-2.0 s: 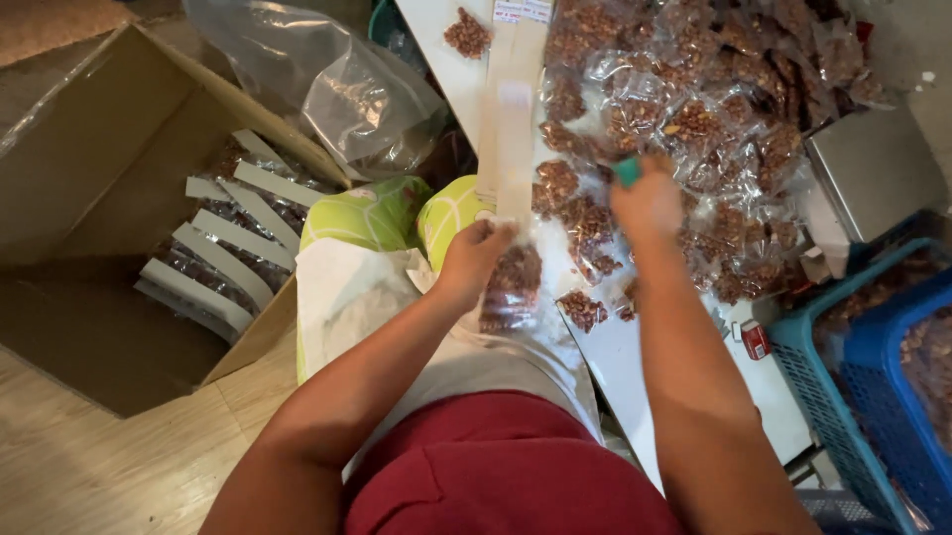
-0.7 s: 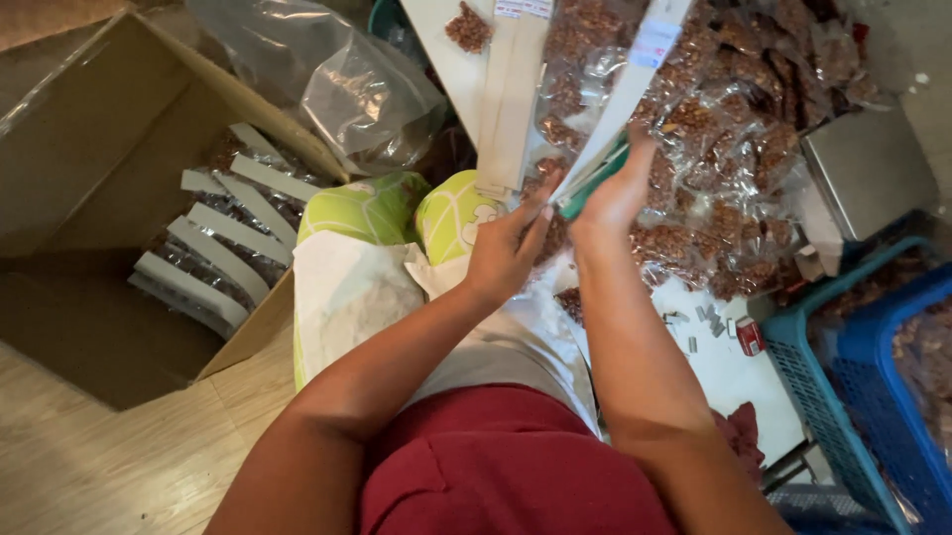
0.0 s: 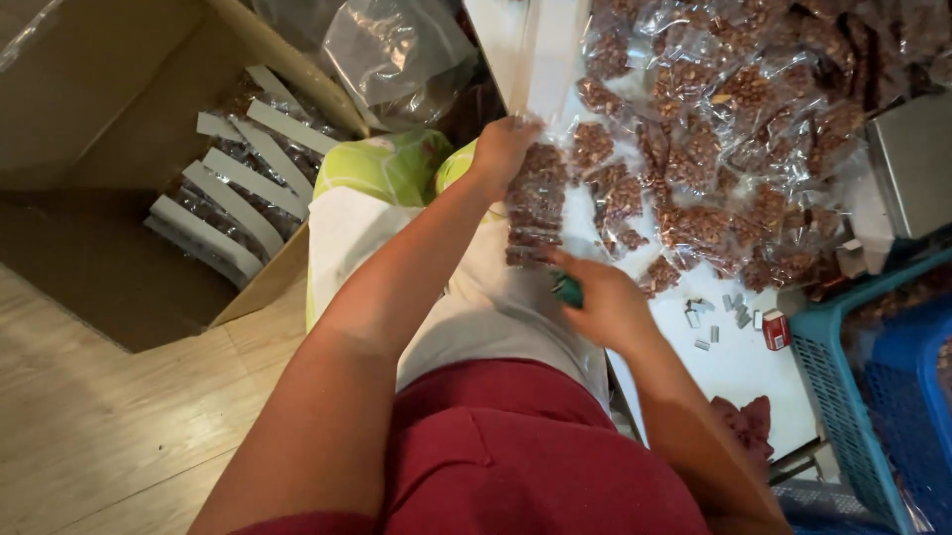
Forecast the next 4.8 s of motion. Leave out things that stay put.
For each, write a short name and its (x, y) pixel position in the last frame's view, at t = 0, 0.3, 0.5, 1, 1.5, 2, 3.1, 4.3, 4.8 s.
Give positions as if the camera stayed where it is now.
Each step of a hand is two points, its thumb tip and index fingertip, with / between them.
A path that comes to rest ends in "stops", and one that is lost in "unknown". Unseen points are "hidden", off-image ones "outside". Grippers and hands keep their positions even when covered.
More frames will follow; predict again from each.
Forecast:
green stapler: (567, 288) (557, 290) (557, 272) (626, 172) (653, 175) (658, 151) (703, 160) (610, 124) (680, 173)
white cardboard strip with snack packets: (549, 119) (542, 122) (544, 122) (535, 147) (562, 145) (587, 140) (547, 146) (588, 137) (542, 142)
clear packet of peanuts: hidden hidden hidden (640, 138) (573, 217) (562, 204) hidden hidden hidden
left hand: (554, 131)/(535, 128) (551, 130)/(532, 127) (547, 129)/(530, 134) (543, 163)/(527, 165) (555, 161)/(551, 152) (562, 164)/(565, 145) (551, 158)/(538, 155) (571, 158)/(578, 125) (546, 130)/(536, 133)
right hand: (562, 306)/(555, 250) (552, 307)/(542, 255) (555, 291)/(548, 224) (611, 184)/(634, 168) (614, 189)/(620, 175) (631, 130)/(646, 130) (669, 176)/(682, 167) (671, 57)/(648, 55) (653, 185)/(690, 165)

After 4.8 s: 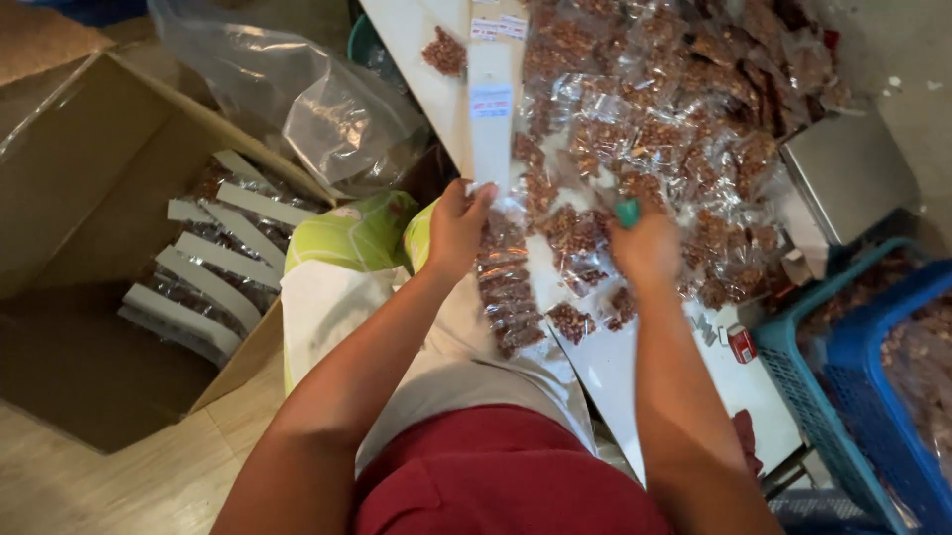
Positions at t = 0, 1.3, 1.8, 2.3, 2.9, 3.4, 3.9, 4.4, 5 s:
green stapler: (626, 213) (579, 166) (584, 213) (600, 189) (579, 164) (559, 165) (602, 156) (619, 135) (656, 186)
white cardboard strip with snack packets: (495, 201) (538, 194) (473, 209) (538, 212) (534, 208) (499, 222) (527, 209) (532, 213) (480, 258)
left hand: (497, 191)/(489, 193) (528, 205)/(530, 181) (472, 175)/(465, 170) (525, 167)/(529, 160) (536, 200)/(545, 156) (488, 174)/(481, 161) (519, 152)/(520, 148) (533, 169)/(534, 139) (476, 235)/(467, 245)
right hand: (603, 226)/(634, 205) (614, 111)/(579, 128) (561, 225)/(581, 210) (564, 190)/(586, 198) (626, 116)/(596, 127) (554, 183)/(574, 154) (560, 163)/(574, 154) (640, 87)/(622, 99) (698, 133)/(653, 104)

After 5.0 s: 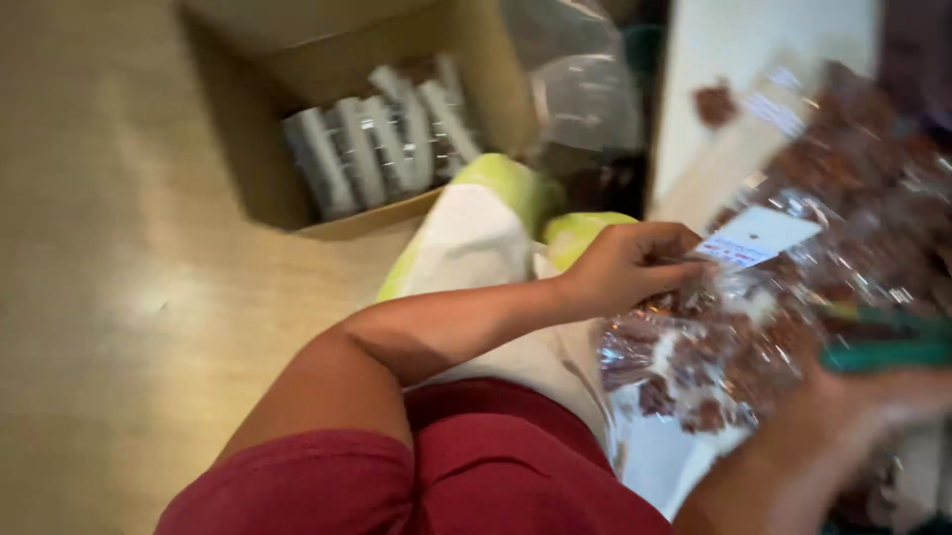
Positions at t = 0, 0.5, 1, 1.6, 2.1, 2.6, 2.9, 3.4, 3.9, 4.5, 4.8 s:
green stapler: (881, 342) (877, 390) (839, 392) (768, 308) (821, 369) (790, 353) (768, 327) (808, 333) (808, 301) (846, 355) (794, 347)
white cardboard strip with snack packets: (687, 290) (314, 160) stops
white cardboard strip with label: hidden (718, 178) (718, 178) (729, 174) (725, 178) (833, 204) (872, 216) (867, 232) (863, 231) (765, 208) (766, 184)
clear packet of peanuts: hidden hidden hidden (705, 311) (762, 325) (655, 290) (675, 310) (707, 329) (722, 314) (652, 294) (642, 271)
left hand: (702, 270)/(681, 271) (405, 118)/(401, 116) (546, 195)/(556, 183) (658, 219)/(647, 211) (647, 212)/(640, 211) (697, 267)/(688, 259) (713, 275)/(708, 273) (743, 297)/(747, 290) (734, 288)/(752, 261) (688, 255)/(683, 249) (679, 238)/(683, 230)
right hand: outside/(940, 273) (912, 375)/(899, 359) (885, 382)/(887, 340) (723, 302)/(739, 300) (761, 383)/(802, 348) (747, 350)/(769, 335) (718, 317)/(731, 313) (737, 314)/(772, 314) (889, 273)/(841, 266) (804, 334)/(822, 342) (780, 339)/(812, 343)

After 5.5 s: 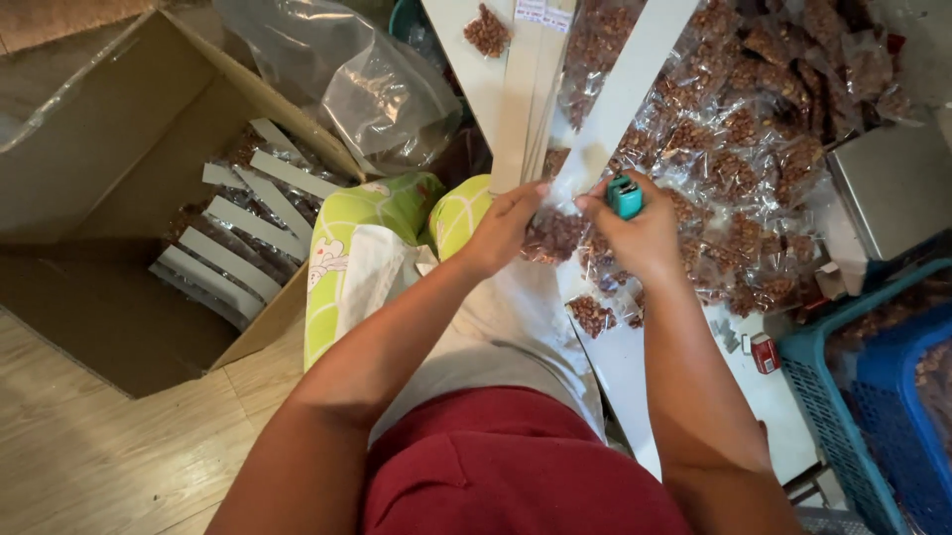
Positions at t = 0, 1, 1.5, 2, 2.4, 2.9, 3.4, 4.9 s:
green stapler: (623, 198) (615, 174) (620, 160) (613, 183) (626, 168) (616, 146) (654, 163) (577, 296)
white cardboard strip with label: (617, 97) (649, 121) (516, 99) (580, 86) (602, 84) (639, 92) (565, 115) (531, 142)
clear packet of peanuts: (555, 230) (526, 239) (514, 243) hidden hidden hidden hidden hidden
clear packet of peanuts: hidden hidden (578, 166) (544, 215) (565, 212) (547, 242) (531, 269) (525, 237)
left hand: (546, 184)/(559, 181) (561, 202)/(580, 164) (514, 211)/(500, 218) (535, 178)/(536, 173) (557, 180)/(563, 163) (561, 180)/(571, 136) (544, 221)/(534, 224) (545, 287)/(547, 300)
right hand: (578, 208)/(592, 197) (671, 125)/(635, 138) (599, 176)/(616, 170) (575, 200)/(580, 189) (569, 179)/(593, 167) (673, 99)/(646, 89) (638, 147)/(647, 144) (698, 352)/(713, 356)

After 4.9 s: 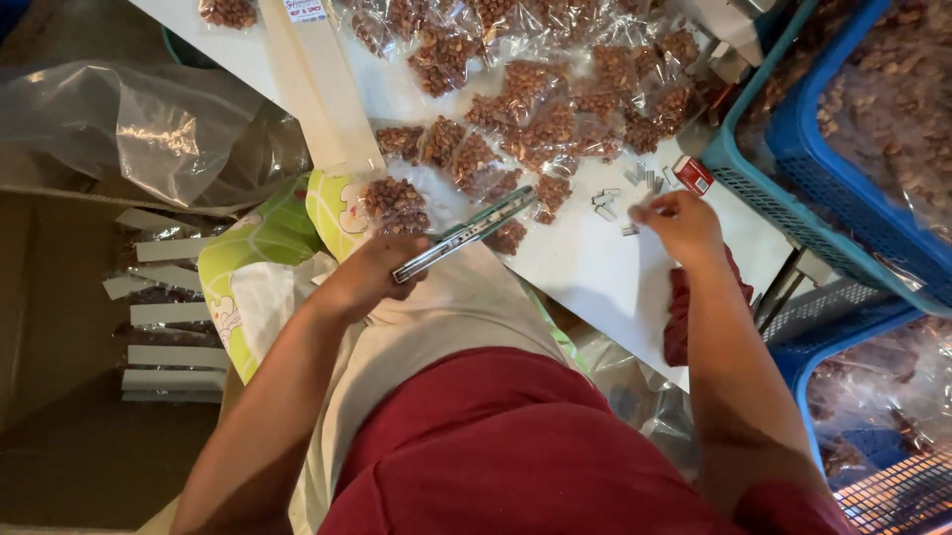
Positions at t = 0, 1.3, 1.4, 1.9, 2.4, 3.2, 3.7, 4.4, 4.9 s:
green stapler: (464, 235) (439, 241) (453, 220) (552, 195) (481, 147) (510, 142) (453, 126) (441, 99) (541, 192)
white cardboard strip with label: (339, 97) (339, 97) (339, 97) (344, 113) (360, 124) (358, 106) (396, 63) (447, 47) (385, 119)
left hand: (425, 245)/(439, 255) (426, 224)/(434, 237) (418, 221)/(429, 221) (405, 191)/(362, 162) (404, 209)/(367, 194) (379, 183)/(374, 186) (386, 175)/(400, 168) (403, 175)/(388, 126) (395, 180)/(390, 175)
right hand: (632, 215)/(651, 210) (470, 189)/(470, 160) (493, 178)/(506, 178) (544, 164)/(539, 170) (463, 188)/(487, 133) (484, 168)/(498, 140) (405, 164)/(424, 144) (447, 39)/(425, 80) (538, 225)/(549, 201)

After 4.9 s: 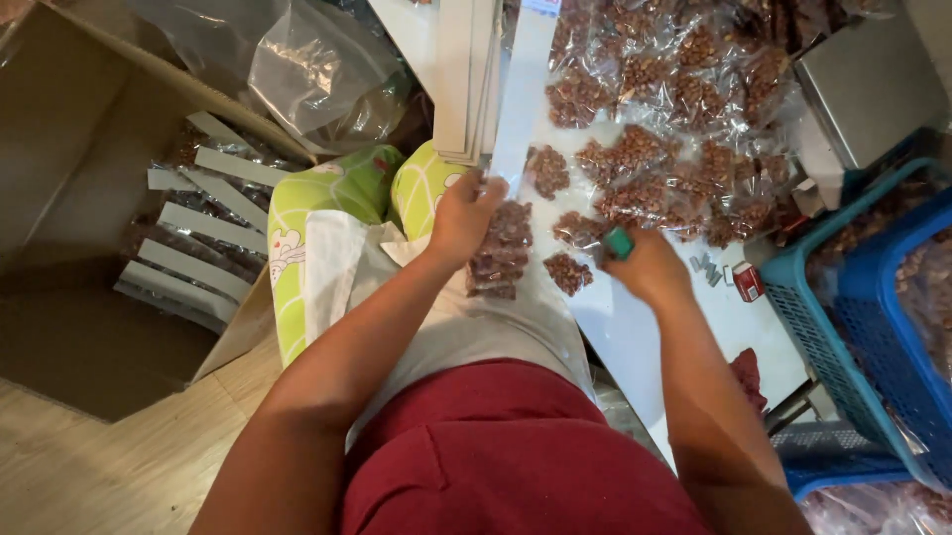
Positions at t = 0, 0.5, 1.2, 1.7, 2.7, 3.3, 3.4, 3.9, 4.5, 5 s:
green stapler: (617, 242) (597, 201) (611, 147) (594, 125) (561, 157) (565, 141) (559, 138) (642, 138) (580, 151) (570, 124)
white cardboard strip with label: (515, 126) (559, 115) (568, 120) (521, 138) (533, 133) (556, 137) (541, 131) (500, 153) (524, 143) (533, 146)
clear packet of peanuts: (580, 230) (524, 235) (532, 216) (522, 222) hidden hidden hidden hidden hidden hidden
left hand: (511, 183)/(499, 177) (522, 186)/(520, 194) (524, 189)/(532, 162) (522, 192)/(512, 174) (520, 177)/(527, 165) (533, 186)/(537, 148) (527, 183)/(526, 148) (506, 159)/(491, 163) (508, 153)/(512, 137) (533, 159)/(541, 118)
right hand: (605, 270)/(619, 253) (562, 226)/(566, 208) (622, 96)/(622, 121) (532, 121)/(557, 120) (519, 166)/(536, 143) (604, 84)/(584, 91) (588, 80)/(574, 82) (613, 146)/(631, 146) (546, 147)/(555, 144) (609, 64)/(589, 71)

